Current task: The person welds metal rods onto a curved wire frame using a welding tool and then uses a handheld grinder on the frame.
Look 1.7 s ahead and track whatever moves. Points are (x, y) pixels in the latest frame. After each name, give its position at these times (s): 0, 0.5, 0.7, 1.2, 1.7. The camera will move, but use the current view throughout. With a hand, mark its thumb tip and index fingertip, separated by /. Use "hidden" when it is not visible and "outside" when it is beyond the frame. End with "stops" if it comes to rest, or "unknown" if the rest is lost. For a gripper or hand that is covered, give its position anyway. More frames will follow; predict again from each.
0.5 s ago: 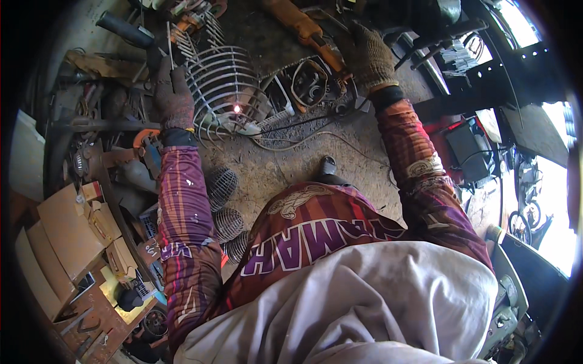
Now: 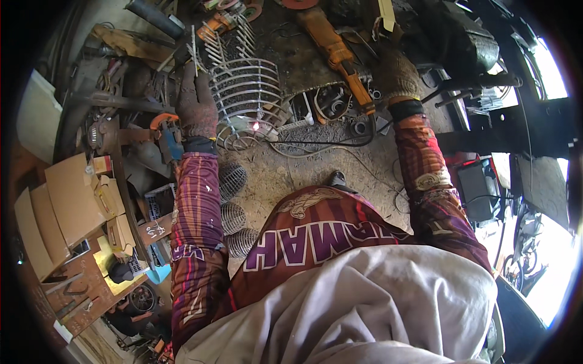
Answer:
short thin metal rod: (194, 50) (196, 51) (194, 56) (195, 54) (192, 62)
right hand: (369, 56)/(379, 49) outside outside outside outside

